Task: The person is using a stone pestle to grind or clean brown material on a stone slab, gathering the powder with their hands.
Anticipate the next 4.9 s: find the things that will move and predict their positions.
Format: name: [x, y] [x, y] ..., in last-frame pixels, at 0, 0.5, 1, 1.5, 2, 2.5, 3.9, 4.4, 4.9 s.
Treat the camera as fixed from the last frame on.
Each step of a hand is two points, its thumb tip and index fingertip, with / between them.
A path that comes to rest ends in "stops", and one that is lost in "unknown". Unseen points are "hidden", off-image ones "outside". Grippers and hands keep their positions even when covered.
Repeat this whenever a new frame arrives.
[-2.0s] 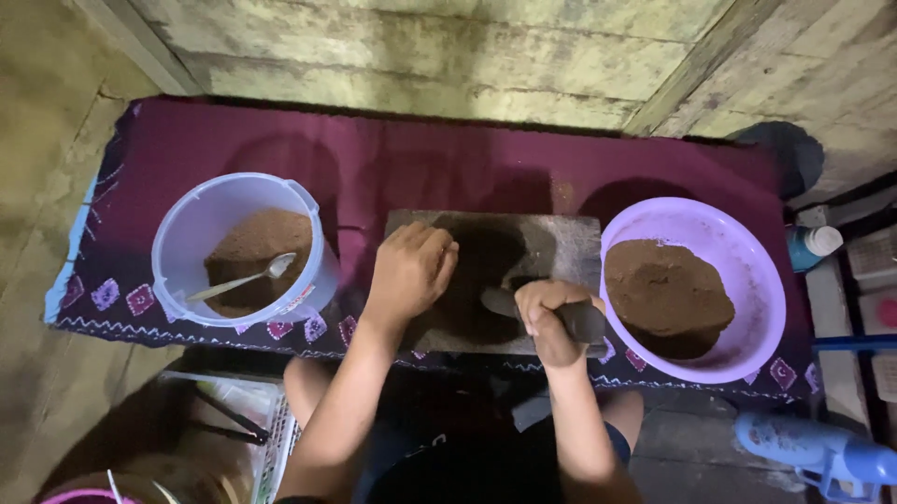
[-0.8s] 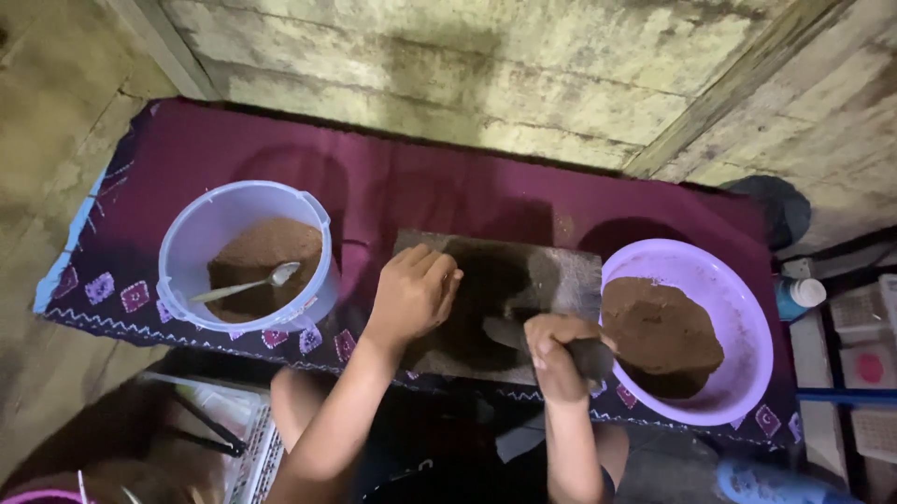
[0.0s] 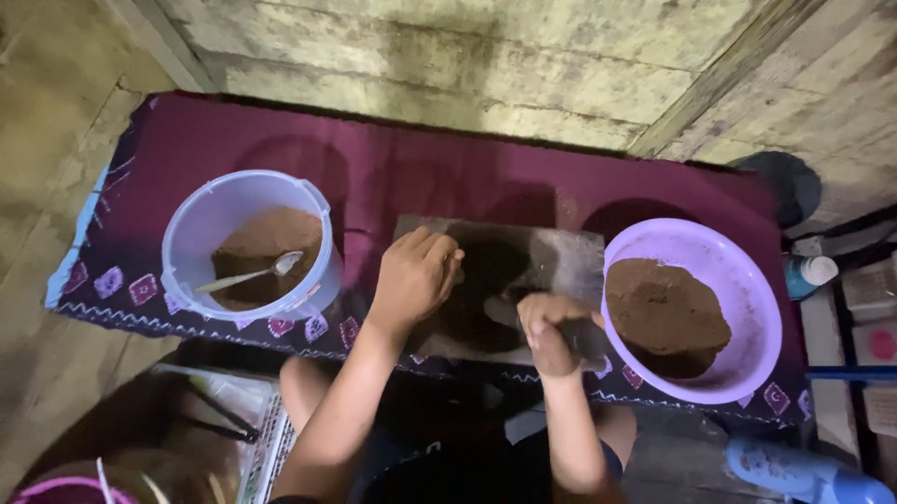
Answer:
dark stone pestle: [544, 325] [544, 319] [552, 317] [553, 321] [556, 321] [591, 331] [616, 335] stops
small metal spoon: hidden [465, 263] [458, 270] [450, 278] hidden hidden hidden hidden hidden
left hand: [460, 249]/[452, 256] [466, 250]/[455, 255] [457, 249]/[449, 256] [443, 246]/[438, 256] [452, 251]/[444, 266] [471, 273]/[461, 279] [477, 271]/[470, 271] [472, 264]/[461, 274] [472, 268]/[463, 277]
right hand: [548, 332]/[563, 339] [528, 309]/[546, 330] [538, 310]/[548, 321] [551, 314]/[569, 327] [560, 326]/[579, 327] [638, 352]/[647, 352] [699, 341]/[695, 361] [695, 341]/[690, 356] [707, 336]/[697, 354]

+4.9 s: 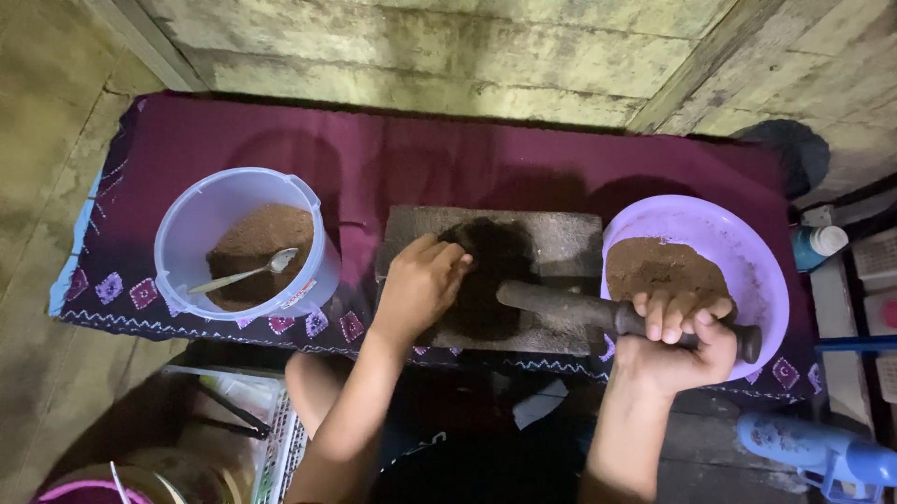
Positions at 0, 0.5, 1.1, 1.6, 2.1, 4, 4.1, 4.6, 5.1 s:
dark stone pestle: [617, 316] [619, 317] [621, 314] [618, 314] [602, 326] [548, 316] [555, 323] [565, 317] [548, 318]
left hand: [468, 260]/[459, 269] [456, 307]/[467, 290] [449, 288]/[458, 272] [461, 282]/[470, 269] [444, 252]/[441, 259] stops
right hand: [711, 318]/[701, 337] [714, 316]/[710, 331] [719, 309]/[713, 325] [719, 313]/[712, 329] [659, 342]/[664, 349] [539, 320]/[555, 322] [556, 330]/[571, 336] [579, 322]/[604, 319] [547, 322]/[565, 334]

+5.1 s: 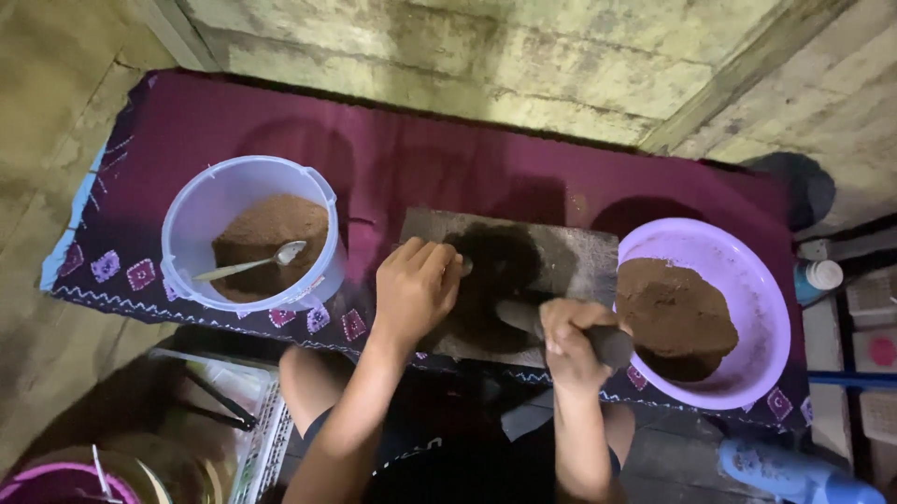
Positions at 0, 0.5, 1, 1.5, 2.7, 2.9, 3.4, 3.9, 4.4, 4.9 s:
dark stone pestle: [561, 328] [568, 321] [564, 320] [562, 319] [571, 332] [576, 331] [570, 342] [598, 335] [614, 348] [610, 347]
small metal spoon: [462, 266] [462, 265] [462, 263] [461, 262] [460, 269] [460, 270] [473, 270] [484, 270] [495, 270] [472, 254]
left hand: [456, 251]/[454, 257] [454, 251]/[450, 260] [453, 250]/[450, 258] [454, 248]/[451, 256] [454, 254]/[452, 257] [455, 256]/[453, 259] [464, 265]/[457, 278] [475, 274]/[465, 276] [481, 275]/[472, 275] [461, 263]/[454, 264]
right hand: [560, 331]/[577, 345] [590, 324]/[609, 323] [579, 333]/[593, 337] [562, 324]/[578, 341] [570, 331]/[589, 342] [579, 338]/[603, 342] [554, 340]/[572, 361] [628, 352]/[632, 356] [649, 366]/[654, 370] [645, 363]/[650, 372]

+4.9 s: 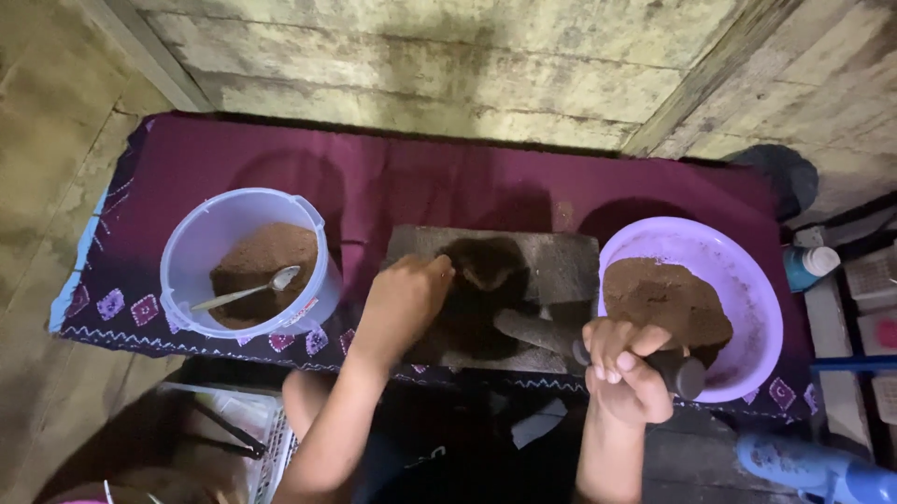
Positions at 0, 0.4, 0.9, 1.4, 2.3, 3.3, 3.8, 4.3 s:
dark stone pestle: [591, 349] [590, 351] [589, 345] [591, 347] [591, 341] [558, 339] [554, 340] [548, 340]
small metal spoon: [460, 269] [462, 264] hidden hidden [465, 297] [446, 287] stops
left hand: [450, 278]/[443, 279] [450, 276]/[447, 276] [468, 294]/[463, 292] [466, 300]/[467, 295] [459, 298]/[458, 296] [438, 286]/[436, 283] [438, 280]/[437, 285] [436, 276]/[435, 281]
right hand: [627, 362]/[632, 371] [623, 361]/[629, 371] [621, 357]/[631, 367] [621, 357]/[629, 363] [619, 356]/[641, 354] [558, 343]/[568, 337] [546, 342]/[566, 349] [537, 341]/[555, 358]

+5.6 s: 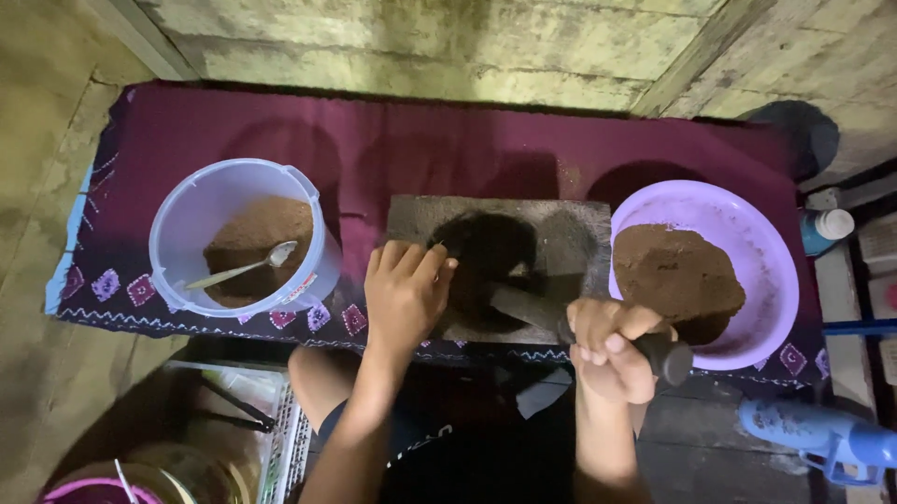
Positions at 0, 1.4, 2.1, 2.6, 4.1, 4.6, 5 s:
dark stone pestle: [583, 326] [554, 318] [614, 290] [615, 280] [611, 269] stops
left hand: [455, 256]/[446, 255] [452, 254]/[443, 253] [466, 269]/[459, 271] [472, 273]/[467, 274] [478, 272]/[483, 271] [472, 294]/[474, 297] [476, 282]/[476, 286]
right hand: [603, 343]/[625, 350] [537, 317]/[555, 335] [720, 284]/[703, 308] [727, 274]/[694, 291] [734, 277]/[692, 289] stops

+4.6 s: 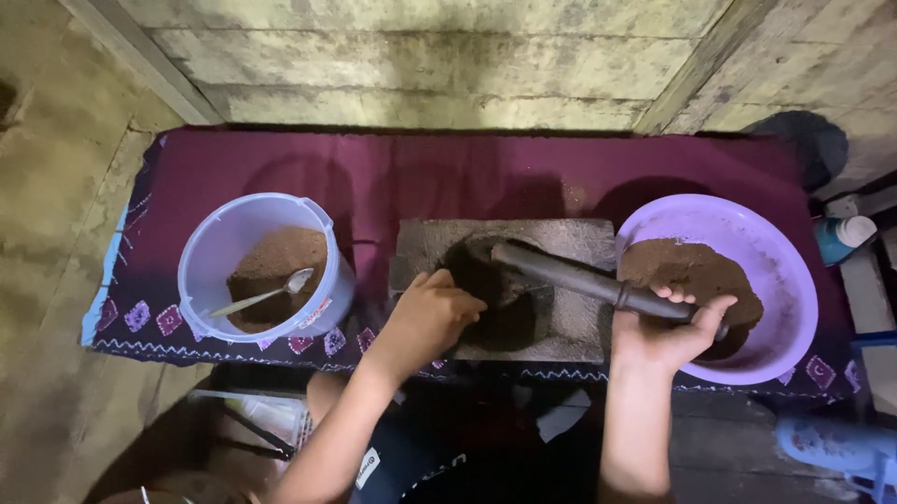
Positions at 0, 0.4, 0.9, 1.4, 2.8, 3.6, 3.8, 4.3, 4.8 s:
small metal spoon: [501, 294] [497, 296] [456, 271] hidden hidden hidden hidden [473, 297] hidden
left hand: [474, 315]/[475, 318] [477, 304]/[478, 308] [453, 268]/[452, 276] [476, 283]/[479, 283] [473, 292]/[471, 294] [474, 288]/[478, 290] [465, 297]/[470, 295] [460, 318]/[470, 311] [468, 306]/[478, 313]

